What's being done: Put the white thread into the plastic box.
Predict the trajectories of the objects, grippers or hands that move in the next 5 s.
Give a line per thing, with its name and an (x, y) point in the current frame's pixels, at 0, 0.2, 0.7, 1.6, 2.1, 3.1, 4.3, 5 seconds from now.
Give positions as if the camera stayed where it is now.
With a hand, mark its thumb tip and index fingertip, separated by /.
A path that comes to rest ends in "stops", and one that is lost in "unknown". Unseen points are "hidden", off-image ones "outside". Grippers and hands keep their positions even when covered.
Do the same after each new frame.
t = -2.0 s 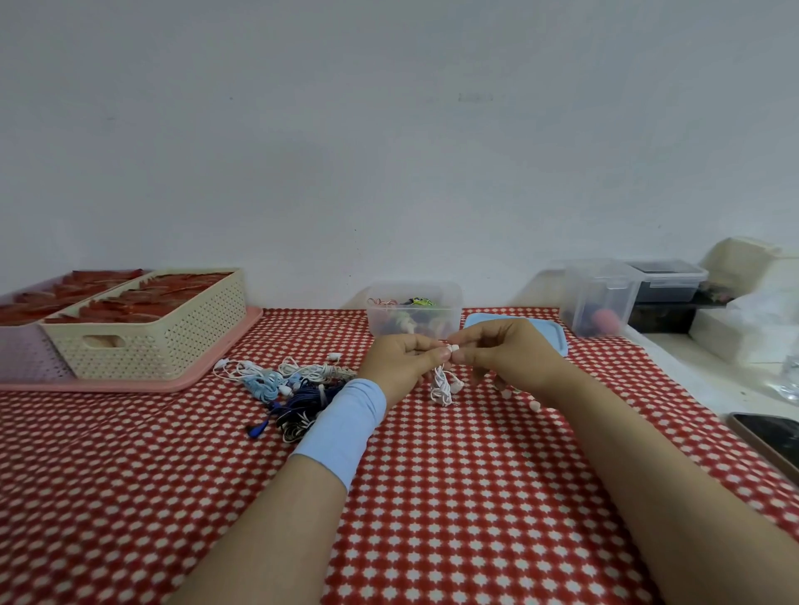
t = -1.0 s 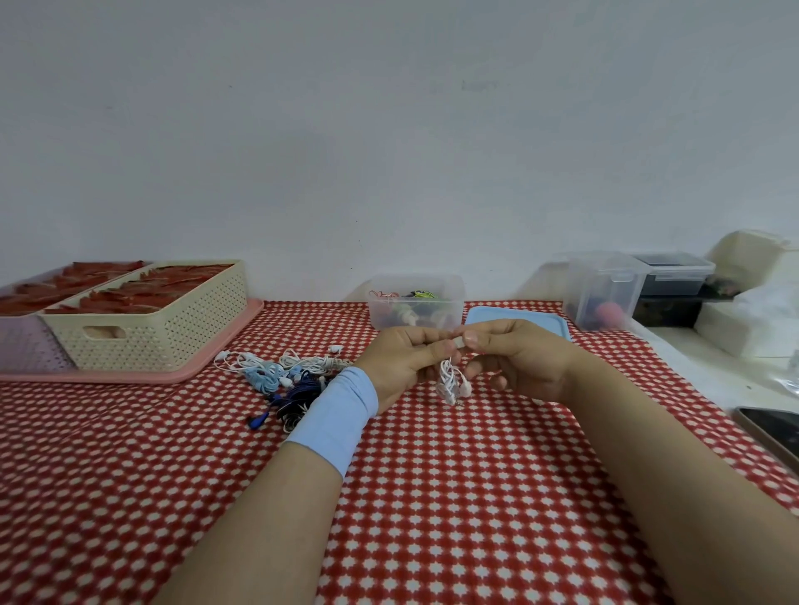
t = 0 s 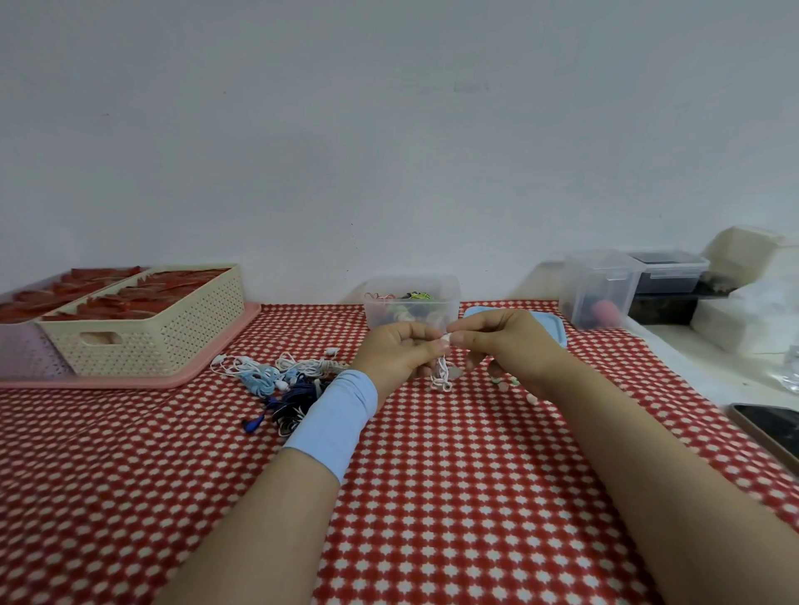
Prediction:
white bundled earphones: (443, 369) (442, 369) (443, 380) (431, 314) (413, 289) hidden hidden hidden
white bundled earphones: (308, 367) (308, 367) (308, 367) hidden hidden (324, 355) (302, 323) (304, 276)
left hand: (446, 348)/(442, 342) (445, 346)/(443, 339) (447, 350)/(451, 345) (424, 304)/(424, 297) (400, 274)/(402, 273) (328, 353)/(323, 351) (301, 296)/(307, 307) (307, 307)/(309, 302)
right hand: (450, 338)/(447, 334) (449, 337)/(446, 330) (452, 343)/(442, 346) (436, 319)/(439, 322) (422, 282)/(424, 273) (339, 344)/(330, 341) (319, 304)/(320, 313) (311, 285)/(312, 295)

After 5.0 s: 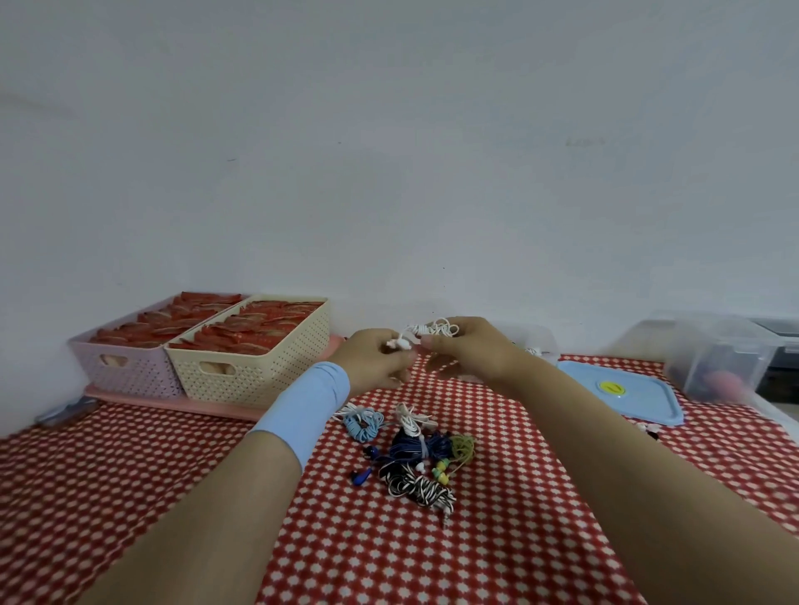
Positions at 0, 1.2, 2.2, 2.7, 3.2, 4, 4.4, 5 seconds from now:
white bundled earphones: (424, 333) (567, 442) (570, 443) (574, 450) (570, 451) (562, 456) (560, 455) (571, 458)
left hand: (414, 359)/(414, 352) (552, 414)/(542, 398) (565, 408)/(580, 412) (571, 410)/(588, 417) (571, 409)/(585, 413) (566, 413)/(569, 413) (569, 410)/(572, 409) (570, 416)/(586, 417)
right hand: (420, 338)/(418, 346) (636, 433)/(629, 430) (585, 406)/(566, 410) (587, 407)/(559, 407) (581, 403)/(566, 398) (576, 424)/(570, 409) (587, 405)/(569, 406) (593, 419)/(566, 416)

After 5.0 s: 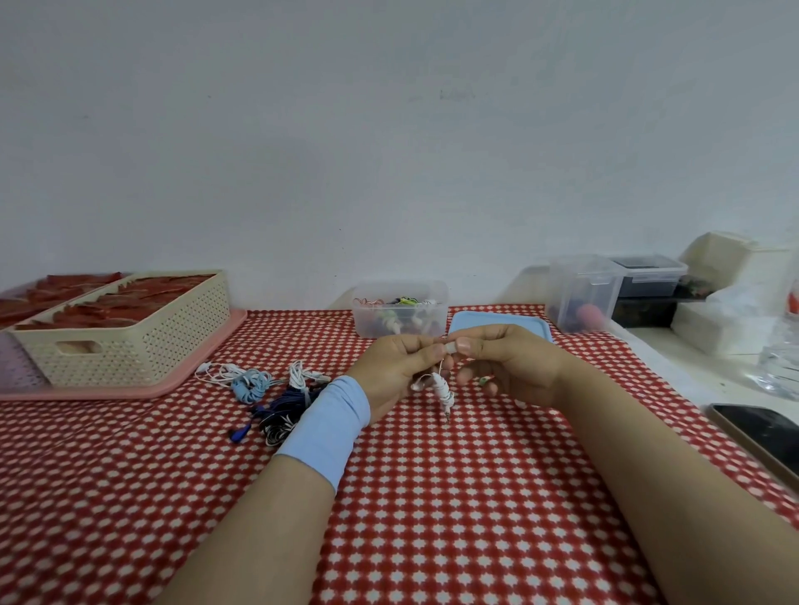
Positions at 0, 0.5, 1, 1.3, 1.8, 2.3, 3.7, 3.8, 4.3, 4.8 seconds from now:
white bundled earphones: (442, 387) (436, 384) (433, 387) (432, 380) (415, 398) (415, 398) (437, 386) stops
left hand: (441, 350)/(455, 350) (441, 343)/(448, 346) (438, 348)/(440, 345) (430, 345)/(434, 339) (398, 343)/(414, 342) (409, 378)/(412, 378) (436, 343)/(446, 347) (436, 345)/(448, 349) (440, 352)/(450, 358) (442, 343)/(446, 342)
right hand: (455, 348)/(438, 351) (457, 332)/(443, 337) (453, 341)/(445, 335) (513, 350)/(502, 347) (508, 358)/(501, 363) (443, 352)/(440, 359) (448, 333)/(436, 343) (449, 336)/(435, 345) (450, 350)/(437, 355) (450, 340)/(441, 335)

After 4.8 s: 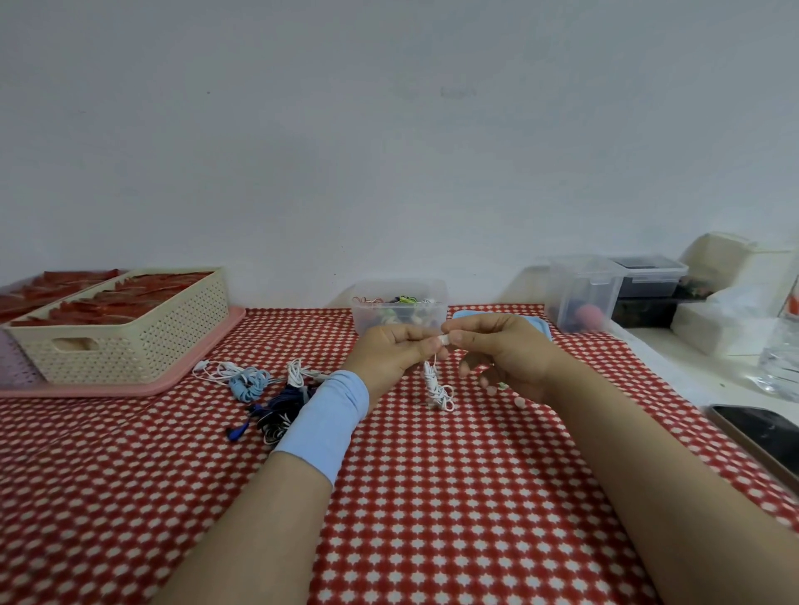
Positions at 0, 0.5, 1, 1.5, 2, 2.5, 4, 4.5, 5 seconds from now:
white bundled earphones: (437, 387) (433, 390) (435, 383) (438, 394) (437, 393) (438, 369) (378, 301) stops
left hand: (441, 342)/(445, 341) (438, 345)/(439, 347) (440, 342)/(443, 341) (449, 351)/(455, 356) (441, 348)/(449, 348) (436, 328)/(440, 332) (366, 289)/(365, 291) (323, 315)/(327, 316) (281, 343)/(280, 353)
right hand: (449, 339)/(440, 334) (440, 352)/(437, 335) (449, 329)/(434, 330) (451, 345)/(434, 348) (449, 344)/(432, 343) (435, 346)/(430, 334) (386, 288)/(387, 294) (334, 315)/(324, 319) (296, 355)/(295, 360)

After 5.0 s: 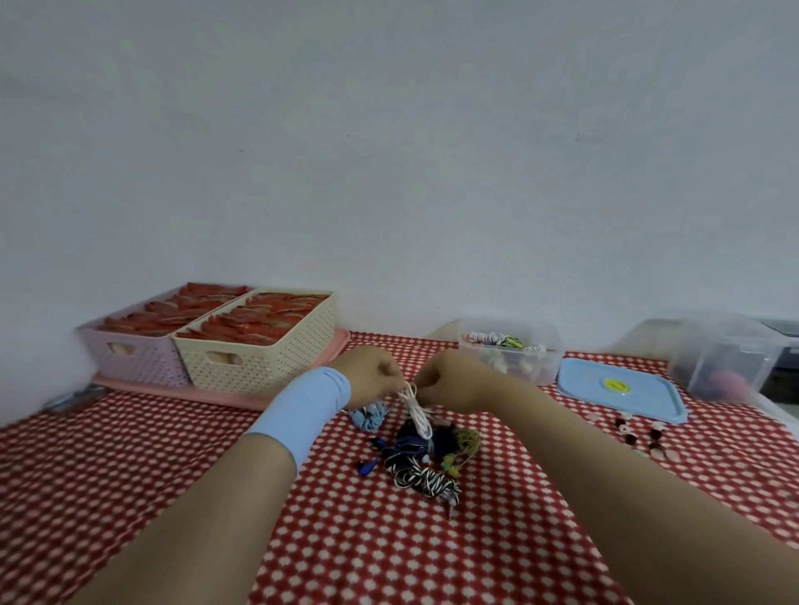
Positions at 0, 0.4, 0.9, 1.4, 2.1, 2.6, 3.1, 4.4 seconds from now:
white coiled earphones: (417, 412) (429, 361) (489, 363) (549, 416) (589, 443) (570, 432) (557, 431) (562, 461)
left hand: (404, 381)/(404, 392) (406, 330)/(408, 337) (464, 339)/(463, 334) (521, 391)/(503, 415) (588, 438)/(592, 434) (575, 412)/(579, 391) (565, 395)/(568, 387) (581, 411)/(590, 407)
right hand: (415, 394)/(411, 398) (418, 334)/(411, 357) (469, 333)/(467, 366) (580, 412)/(566, 404) (615, 430)/(621, 431) (596, 400)/(586, 401) (593, 396)/(584, 382) (598, 414)/(580, 412)

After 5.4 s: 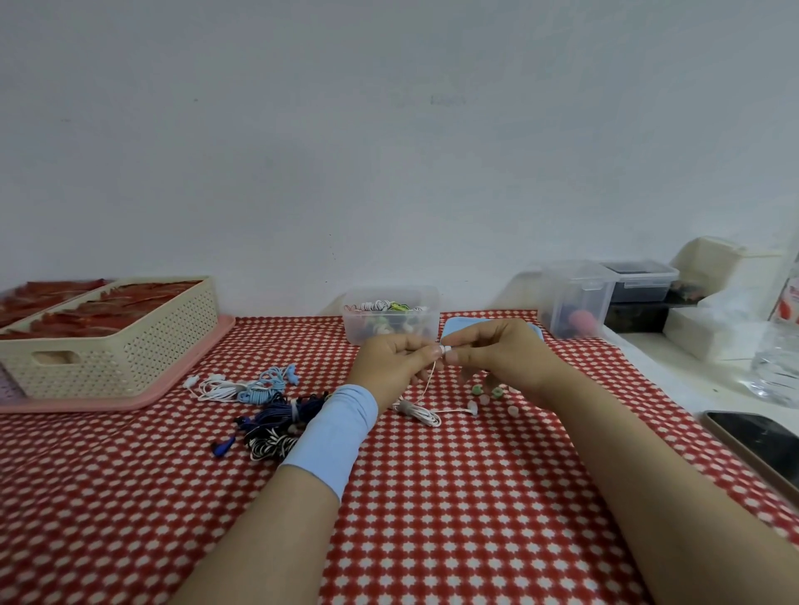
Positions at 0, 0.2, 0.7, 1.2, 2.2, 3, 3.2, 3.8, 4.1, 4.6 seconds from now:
white coiled earphones: (421, 409) (421, 409) (422, 412) (422, 409) (428, 414) (442, 422) (458, 417) (433, 404) stops
left hand: (436, 348)/(442, 348) (434, 350)/(442, 348) (439, 358)/(448, 358) (431, 349)/(435, 351) (445, 381)/(443, 359) (475, 379)/(465, 379) (483, 403)/(476, 395) (440, 343)/(450, 337) (440, 346)/(449, 338) (440, 354)/(448, 348)
right hand: (447, 356)/(443, 347) (446, 349)/(441, 344) (451, 359)/(438, 362) (466, 336)/(462, 340) (494, 356)/(484, 357) (463, 348)/(457, 350) (461, 346)/(458, 351) (456, 335)/(445, 339) (453, 341)/(441, 346) (448, 348)/(439, 353)

